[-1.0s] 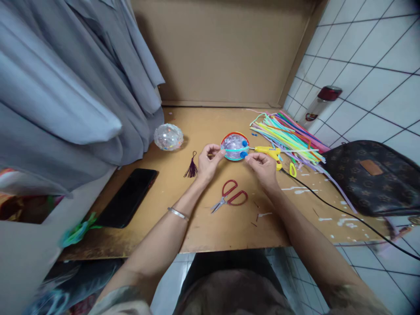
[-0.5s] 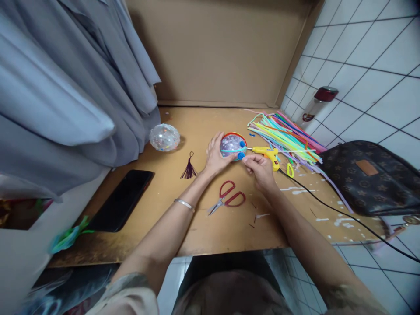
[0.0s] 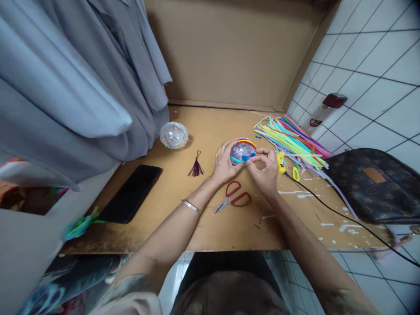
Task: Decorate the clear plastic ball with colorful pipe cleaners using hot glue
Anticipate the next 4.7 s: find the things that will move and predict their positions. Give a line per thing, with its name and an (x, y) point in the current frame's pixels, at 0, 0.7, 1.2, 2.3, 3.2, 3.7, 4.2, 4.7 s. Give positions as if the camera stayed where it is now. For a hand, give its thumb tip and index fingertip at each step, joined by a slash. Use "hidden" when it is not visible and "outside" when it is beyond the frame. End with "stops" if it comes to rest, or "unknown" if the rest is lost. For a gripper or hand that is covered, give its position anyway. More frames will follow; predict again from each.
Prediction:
left hand: (248, 163)/(239, 142) (238, 158)/(241, 145) (236, 156)/(239, 148) (239, 153)/(235, 146) (234, 153)/(228, 152) (235, 153)/(228, 154) (236, 153)/(231, 156) (237, 154)/(231, 156)
right hand: (249, 160)/(248, 162) (243, 160)/(243, 162) (244, 160)/(243, 162) (265, 147)/(262, 145) (248, 158)/(246, 149) (246, 159)/(249, 143) (244, 160)/(247, 144) (244, 161)/(247, 146)

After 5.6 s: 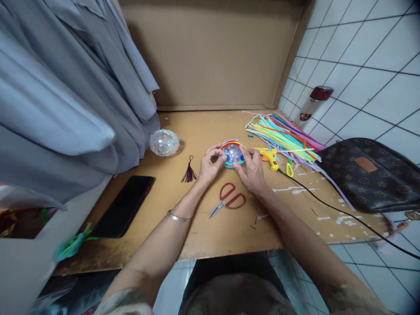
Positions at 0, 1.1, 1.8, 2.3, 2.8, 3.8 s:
right hand: (234, 162)/(238, 146) (233, 163)/(238, 146) (232, 163)/(238, 145) (242, 156)/(243, 143) stops

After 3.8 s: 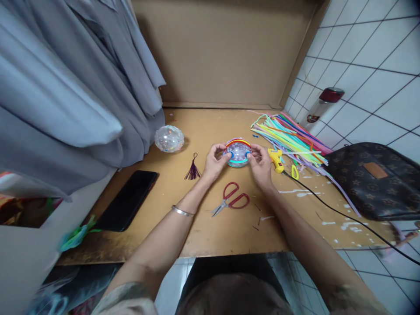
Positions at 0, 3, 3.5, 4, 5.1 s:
right hand: (248, 154)/(249, 147) (262, 157)/(257, 156) (263, 156)/(257, 156) (263, 156)/(257, 155) (266, 149)/(259, 149)

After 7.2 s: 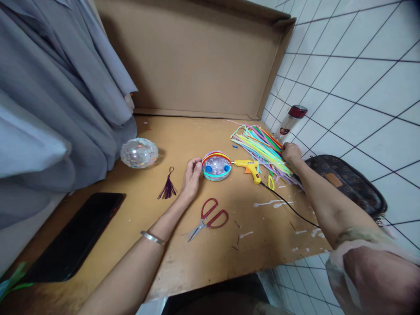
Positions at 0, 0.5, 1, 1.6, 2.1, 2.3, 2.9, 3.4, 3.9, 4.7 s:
pink pipe cleaner: hidden (287, 140) (324, 84) (249, 130) (256, 141) (253, 142) (274, 126) hidden hidden hidden
left hand: (199, 163)/(201, 161) (199, 163)/(201, 162) (194, 161)/(196, 161) (203, 171)/(209, 170) (207, 171)/(212, 171) (204, 170)/(208, 168) (192, 163)/(196, 163) stops
right hand: (282, 151)/(280, 150) (291, 143)/(290, 144) (308, 118)/(300, 115) (222, 156)/(227, 159) (233, 158)/(231, 158) (237, 155)/(233, 153) (282, 141)/(279, 140) (283, 148)/(280, 146) stops

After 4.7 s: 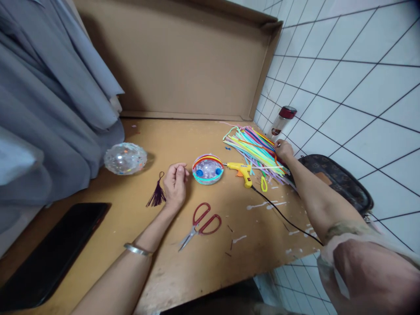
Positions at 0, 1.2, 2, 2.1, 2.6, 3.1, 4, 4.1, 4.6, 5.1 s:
long yellow pipe cleaner: (268, 140) hidden (243, 134) (246, 139) (191, 160) (188, 166) (192, 169) stops
left hand: (182, 166)/(186, 167) (179, 165)/(185, 167) (187, 169)/(192, 176) (187, 169)/(191, 176) (188, 168)/(192, 172) (191, 166)/(191, 174) (189, 164)/(184, 171) stops

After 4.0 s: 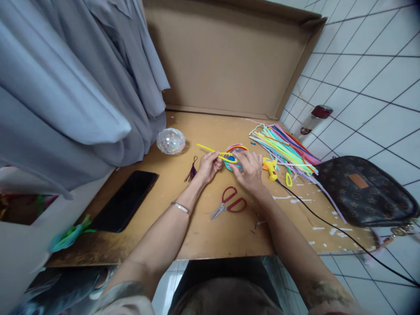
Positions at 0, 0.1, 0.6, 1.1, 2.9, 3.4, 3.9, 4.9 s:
right hand: (231, 163)/(231, 155) (232, 162)/(231, 156) (230, 164)/(229, 156) (235, 160)/(233, 155) (235, 157)/(234, 155) (238, 157)/(236, 157) (236, 159)/(234, 166) (227, 162)/(229, 166)

